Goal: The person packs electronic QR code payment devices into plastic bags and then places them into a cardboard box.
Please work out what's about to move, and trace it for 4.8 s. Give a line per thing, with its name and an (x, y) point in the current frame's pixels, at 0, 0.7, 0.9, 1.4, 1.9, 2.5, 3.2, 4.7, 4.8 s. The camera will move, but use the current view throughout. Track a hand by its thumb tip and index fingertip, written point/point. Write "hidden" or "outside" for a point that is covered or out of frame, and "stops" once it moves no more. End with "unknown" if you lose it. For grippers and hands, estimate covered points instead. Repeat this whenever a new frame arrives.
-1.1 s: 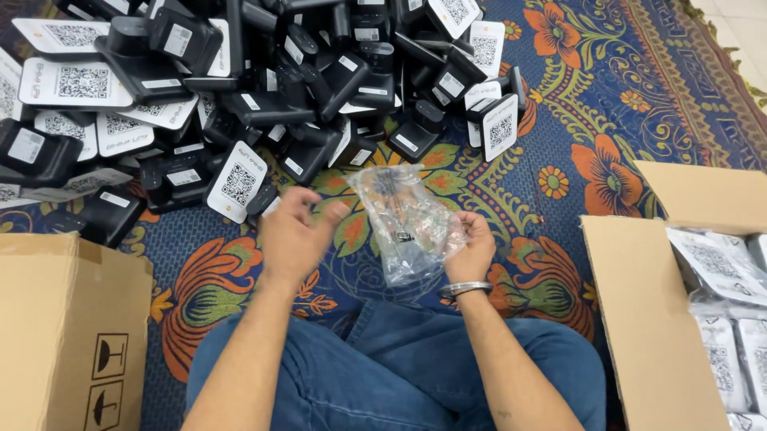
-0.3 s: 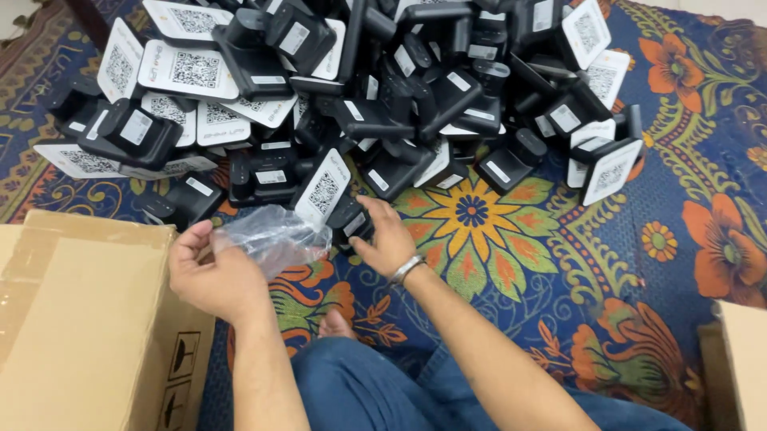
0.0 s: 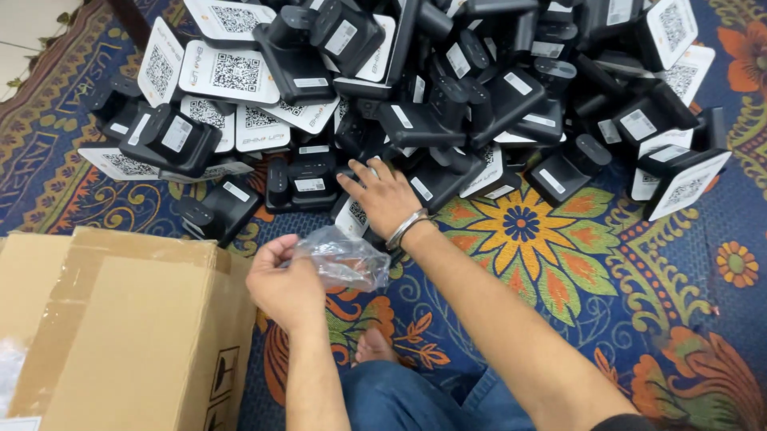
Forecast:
clear plastic bag: (342, 260) (380, 280) (477, 294) (493, 324) (462, 318) (467, 329) (468, 333) (603, 339) (603, 331)
QR code payment device with white face: (357, 210) (519, 269) (570, 308) (560, 306) (540, 304) (557, 286) (554, 329) (577, 308) (590, 308)
left hand: (298, 249)/(292, 239) (398, 262)/(405, 246) (487, 255)/(488, 254) (504, 347)/(486, 322) (496, 299)/(491, 297) (513, 295)/(500, 296) (527, 275)/(519, 294) (634, 417)/(616, 409) (594, 344)/(570, 333)
right hand: (368, 199)/(343, 176) (524, 292)/(535, 269) (580, 324)/(571, 321) (578, 310)/(571, 313) (582, 301)/(589, 295) (597, 306)/(576, 300) (607, 369)/(575, 350) (592, 356)/(581, 337) (602, 358)/(591, 333)

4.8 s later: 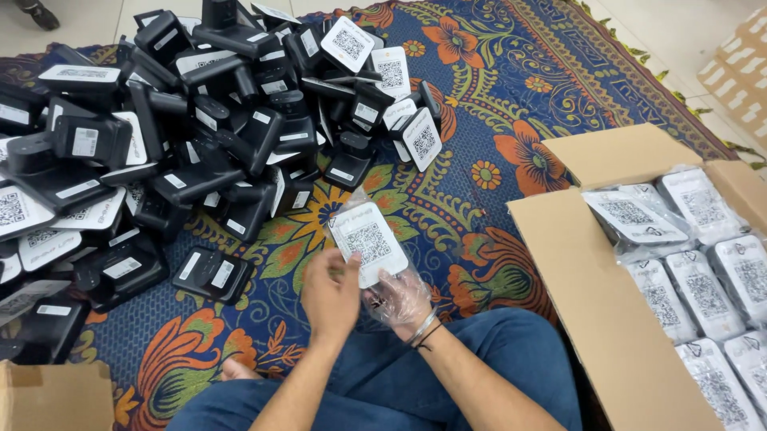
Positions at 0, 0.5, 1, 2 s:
clear plastic bag: (375, 255) (354, 263) (355, 263) (339, 271)
QR code payment device with white face: (368, 244) (345, 254) (347, 254) (322, 253)
left hand: (365, 266)/(360, 269) (356, 272)/(358, 271) (351, 262)/(358, 266) (324, 263)/(332, 268)
right hand: (381, 273)/(374, 261) (368, 283)/(362, 265) (369, 288)/(363, 278) (366, 303)/(377, 307)

